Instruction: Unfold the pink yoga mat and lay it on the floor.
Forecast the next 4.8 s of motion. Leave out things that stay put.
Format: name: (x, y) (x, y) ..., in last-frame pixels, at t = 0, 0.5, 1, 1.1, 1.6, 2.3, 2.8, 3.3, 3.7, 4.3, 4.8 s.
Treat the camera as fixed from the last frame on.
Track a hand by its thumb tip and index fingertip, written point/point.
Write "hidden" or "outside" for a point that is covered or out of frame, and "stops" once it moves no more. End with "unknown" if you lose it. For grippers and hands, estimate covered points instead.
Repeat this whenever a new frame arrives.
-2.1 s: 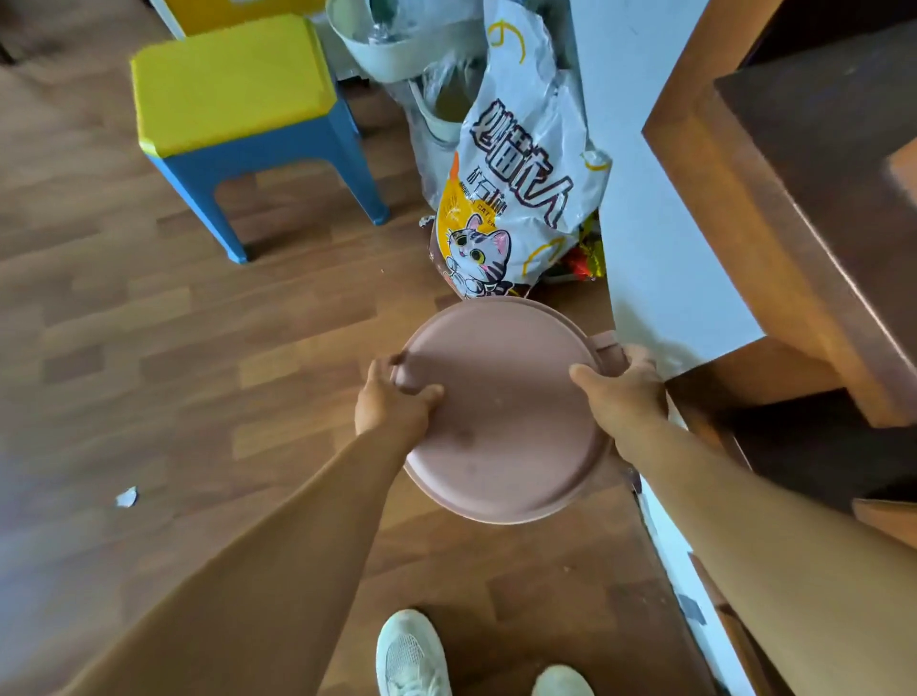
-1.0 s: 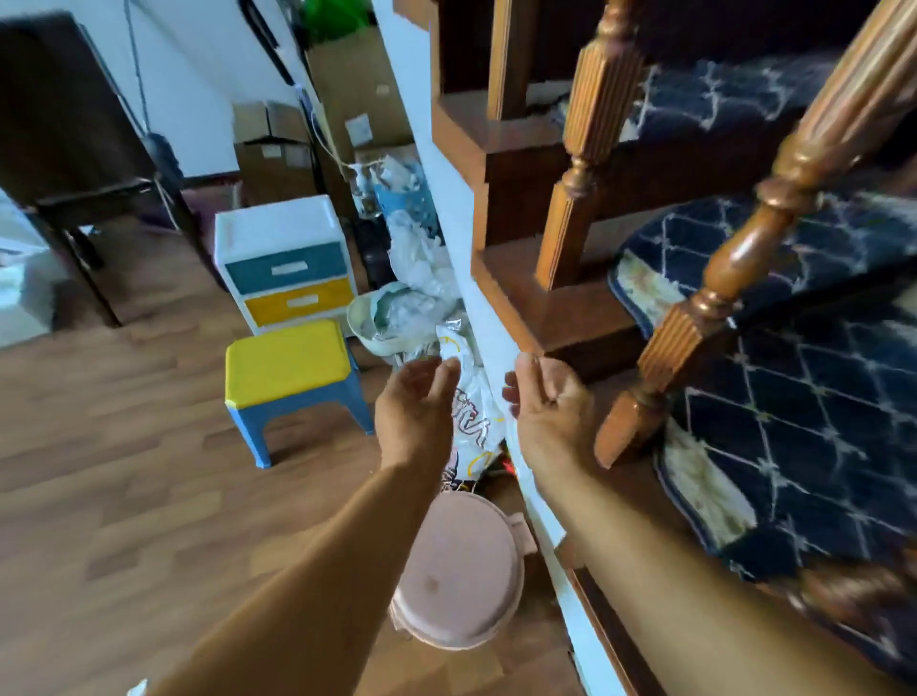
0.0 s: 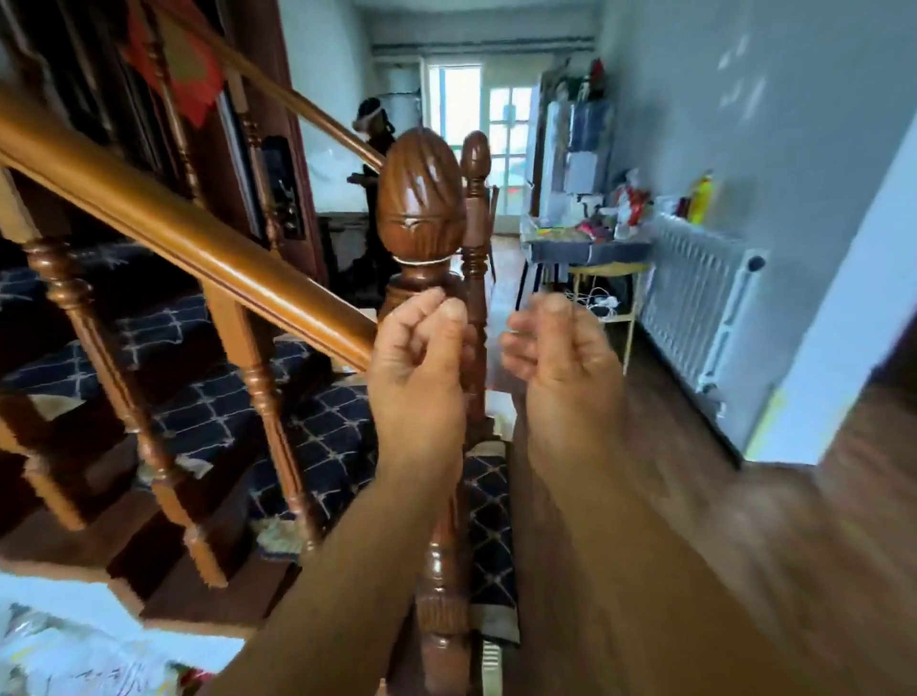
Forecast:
left hand: (456, 308)/(453, 294) outside outside outside outside unknown
right hand: (545, 291)/(515, 302) outside outside outside unknown

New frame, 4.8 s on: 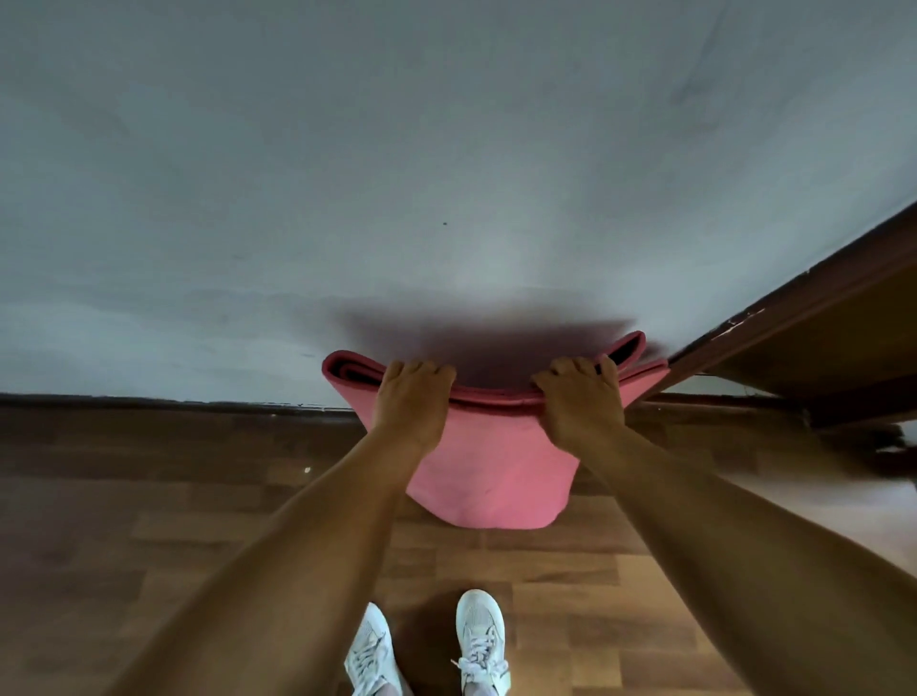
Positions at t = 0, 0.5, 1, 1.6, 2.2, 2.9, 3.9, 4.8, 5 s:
pink yoga mat: (493, 448) (374, 461) (3, 582) outside outside outside outside (9, 559) (1, 563)
left hand: (433, 397)/(451, 368) (242, 457)/(239, 426) outside outside outside outside (46, 626)/(31, 619) (49, 512)/(19, 506) (44, 504)/(26, 518)
right hand: (549, 405)/(530, 373) (366, 410)/(356, 398) outside outside outside outside (64, 578)/(48, 561) (102, 511)/(93, 498) (84, 522)/(73, 512)

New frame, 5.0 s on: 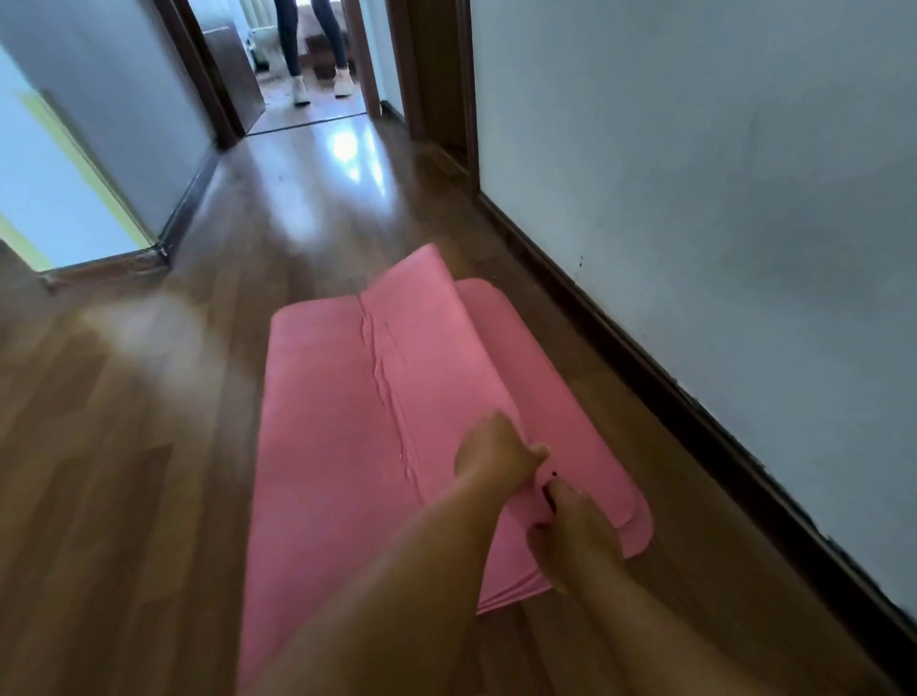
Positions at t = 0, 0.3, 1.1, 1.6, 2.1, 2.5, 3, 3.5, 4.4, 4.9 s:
pink yoga mat: (408, 423) (420, 430) (241, 441) (235, 497) (282, 482) (282, 482) (282, 482) (284, 496) (240, 425) outside
left hand: (540, 441)/(502, 427) (437, 405)/(431, 403) outside outside (28, 601)/(18, 544) (319, 534)/(310, 465) (462, 611)/(452, 524) (442, 549)/(444, 554) outside outside
right hand: (540, 519)/(538, 484) (453, 474)/(461, 473) outside outside outside/(45, 556) (340, 519)/(370, 485) (536, 536)/(580, 534) (535, 506)/(559, 501) outside outside

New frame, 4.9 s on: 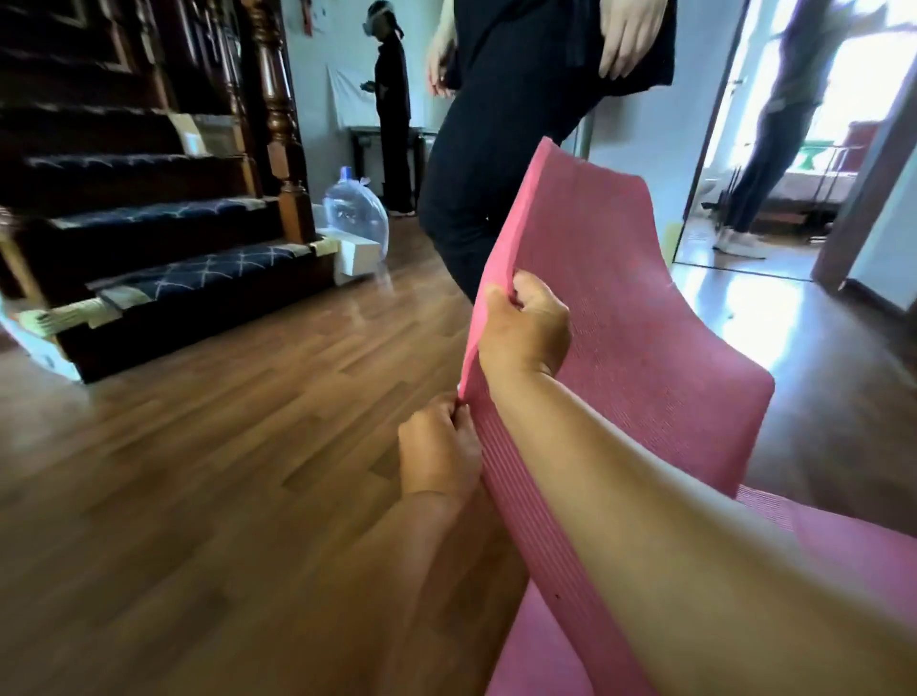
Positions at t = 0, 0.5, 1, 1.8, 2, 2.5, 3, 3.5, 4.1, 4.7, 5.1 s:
pink yoga mat: (645, 431) (546, 462) (485, 470) (520, 607) stops
left hand: (455, 402)/(464, 406) (270, 441)/(292, 435) (194, 479)/(212, 472) (243, 525)/(213, 493) (263, 551)/(249, 516) (370, 524)/(360, 490) (614, 579)/(592, 536) outside outside outside outside
right hand: (502, 288)/(501, 313) (333, 356)/(327, 357) (252, 405)/(248, 403) (250, 539)/(264, 493) (257, 552)/(274, 510) (383, 524)/(404, 484) (613, 579)/(630, 549) outside outside outside outside

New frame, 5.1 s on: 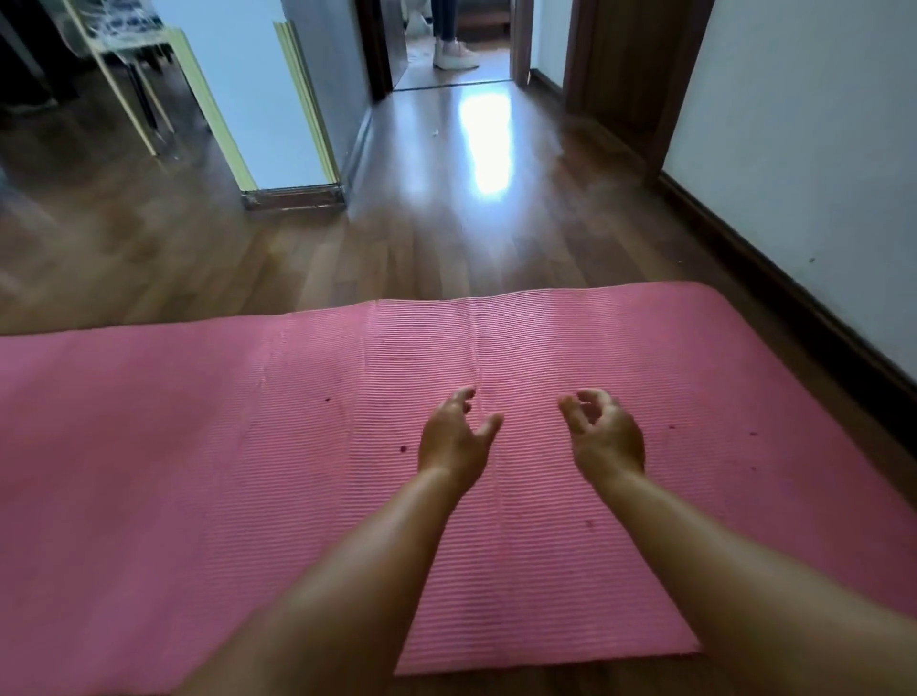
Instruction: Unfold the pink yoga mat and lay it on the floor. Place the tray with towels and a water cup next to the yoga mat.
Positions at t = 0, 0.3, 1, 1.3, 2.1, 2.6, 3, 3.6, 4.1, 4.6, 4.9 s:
left hand: (500, 410)/(472, 385) (430, 216)/(415, 220) unknown
right hand: (559, 393)/(572, 397) (511, 165)/(493, 194) unknown

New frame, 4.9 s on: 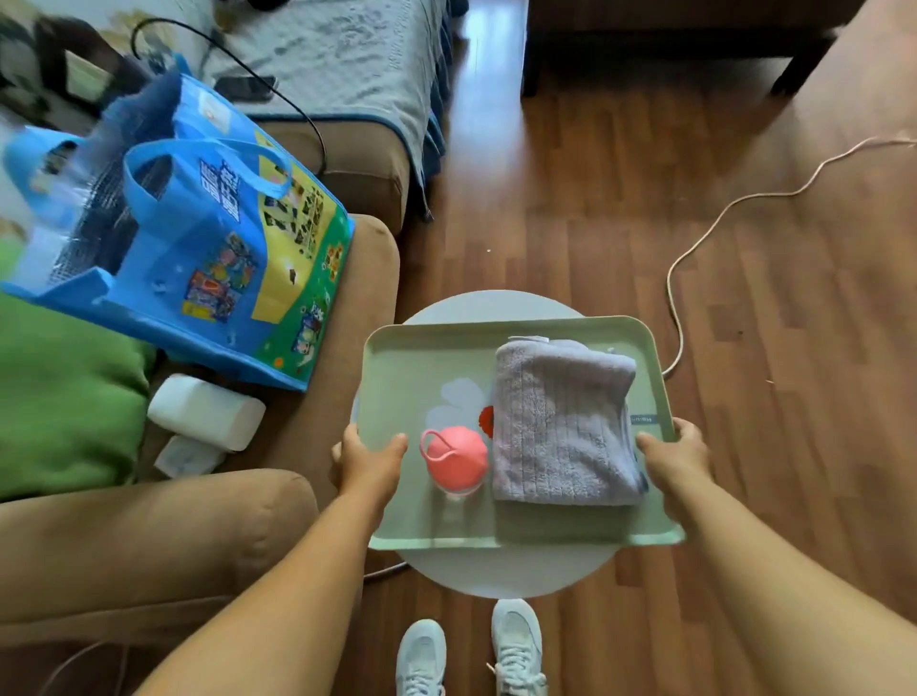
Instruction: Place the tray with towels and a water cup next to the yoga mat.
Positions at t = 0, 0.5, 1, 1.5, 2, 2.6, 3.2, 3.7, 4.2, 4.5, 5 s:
green tray with towel and cup: (516, 435) (479, 403) (218, 470) outside outside hidden hidden hidden outside outside outside
left hand: (399, 432)/(356, 423) (340, 410)/(301, 420) outside unknown
right hand: (640, 435)/(660, 420) (606, 373)/(644, 350) (381, 366)/(428, 318) outside outside unknown

